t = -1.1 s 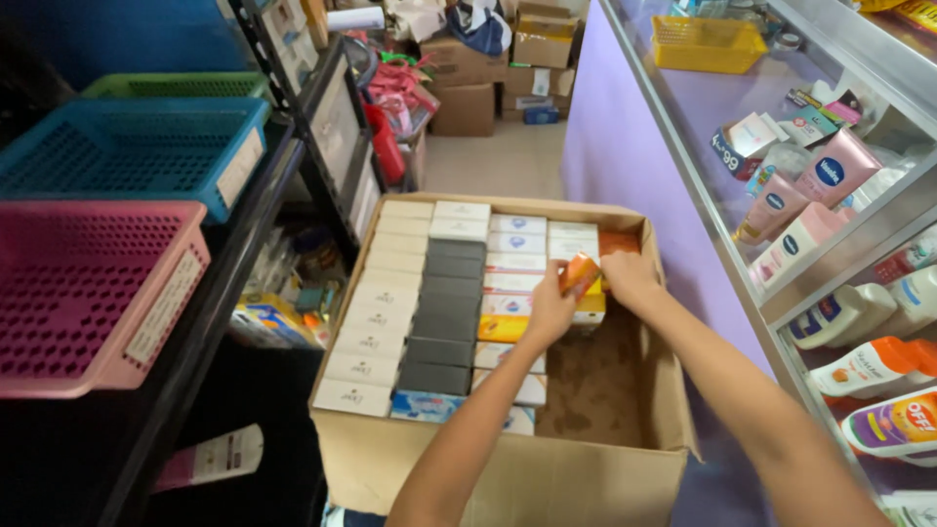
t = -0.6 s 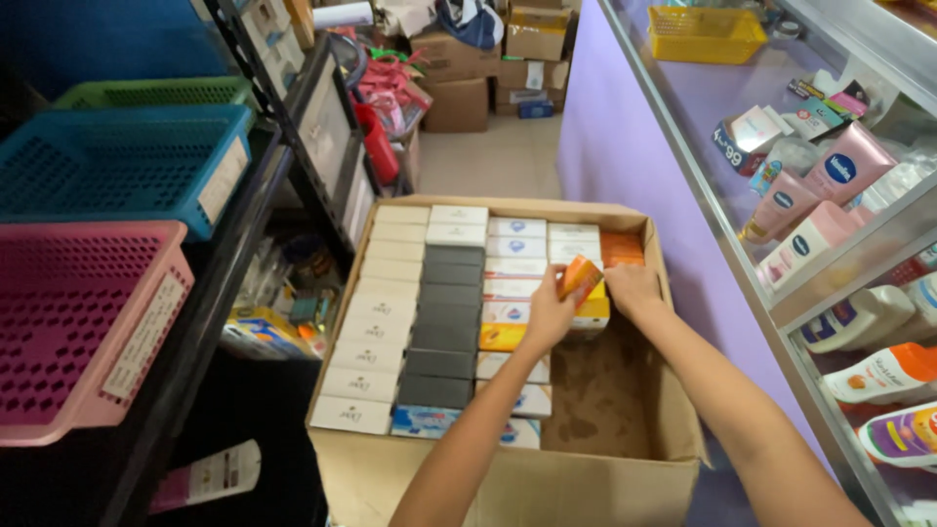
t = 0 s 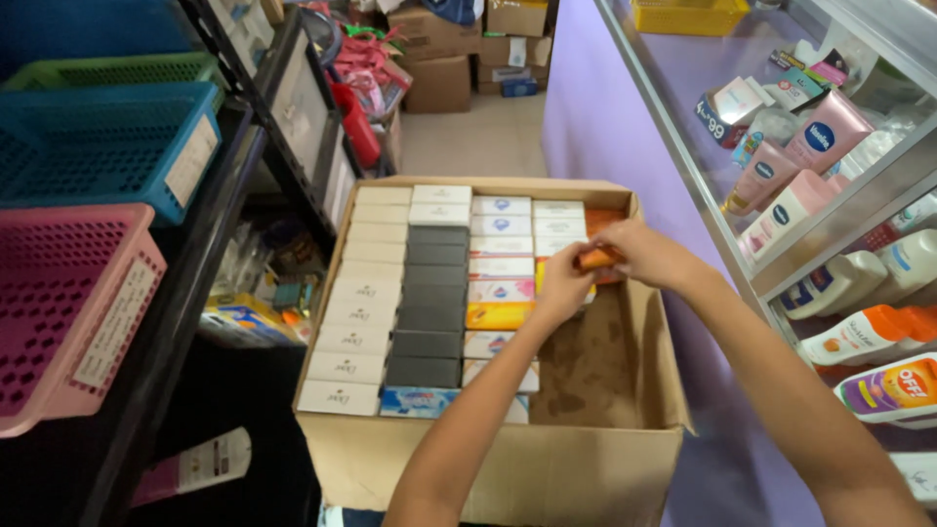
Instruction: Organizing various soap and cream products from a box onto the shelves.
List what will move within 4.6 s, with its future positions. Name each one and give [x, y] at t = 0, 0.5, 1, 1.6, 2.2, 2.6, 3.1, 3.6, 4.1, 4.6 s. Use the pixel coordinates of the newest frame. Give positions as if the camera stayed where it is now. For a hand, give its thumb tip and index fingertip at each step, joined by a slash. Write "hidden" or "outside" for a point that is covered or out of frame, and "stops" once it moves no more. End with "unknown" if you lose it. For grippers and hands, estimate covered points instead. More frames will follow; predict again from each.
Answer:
orange soap box: [597, 258] [612, 240] [605, 242] [610, 250] [610, 250] [610, 250] [610, 250] hidden hidden hidden
left hand: [599, 269]/[595, 249] [597, 300]/[591, 263] [597, 294]/[593, 262] [595, 295]/[587, 266] [586, 295]/[582, 267] [574, 294]/[569, 254] [419, 360]/[384, 381] outside unknown
right hand: [609, 271]/[593, 244] [636, 248]/[626, 224] [618, 237]/[613, 236] [606, 266]/[609, 264] [583, 269]/[577, 251] [598, 282]/[592, 267] [457, 333]/[447, 307] outside unknown

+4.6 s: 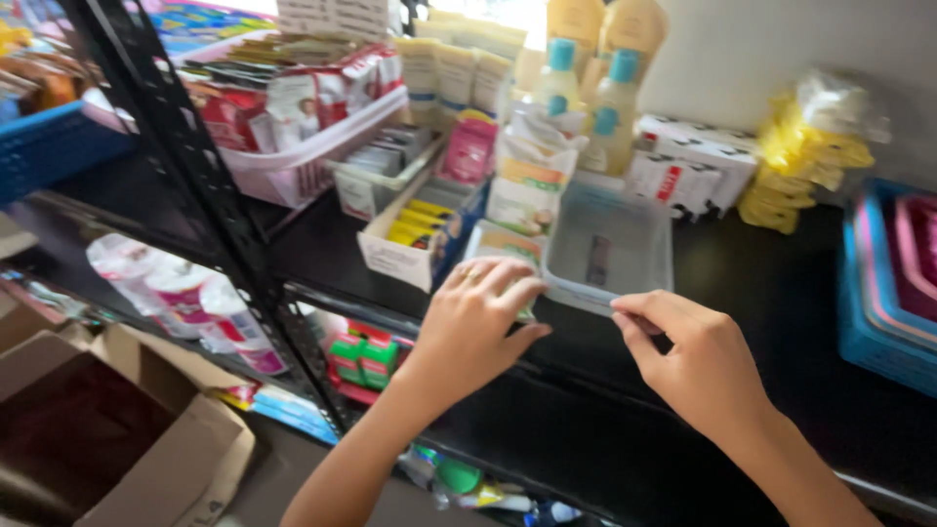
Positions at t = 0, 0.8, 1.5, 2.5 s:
white pouch with green top band: [504, 252] [529, 271] [525, 248] [638, 239]
white pouch with orange and green label: [527, 186] [527, 186] [545, 178] [584, 177]
left hand: [546, 330]/[539, 287] [508, 258]/[501, 252] [522, 202]/[518, 159] [614, 171]/[619, 132]
right hand: [623, 322]/[624, 306] [508, 285]/[515, 255] [532, 251]/[549, 227] [669, 238]/[705, 187]

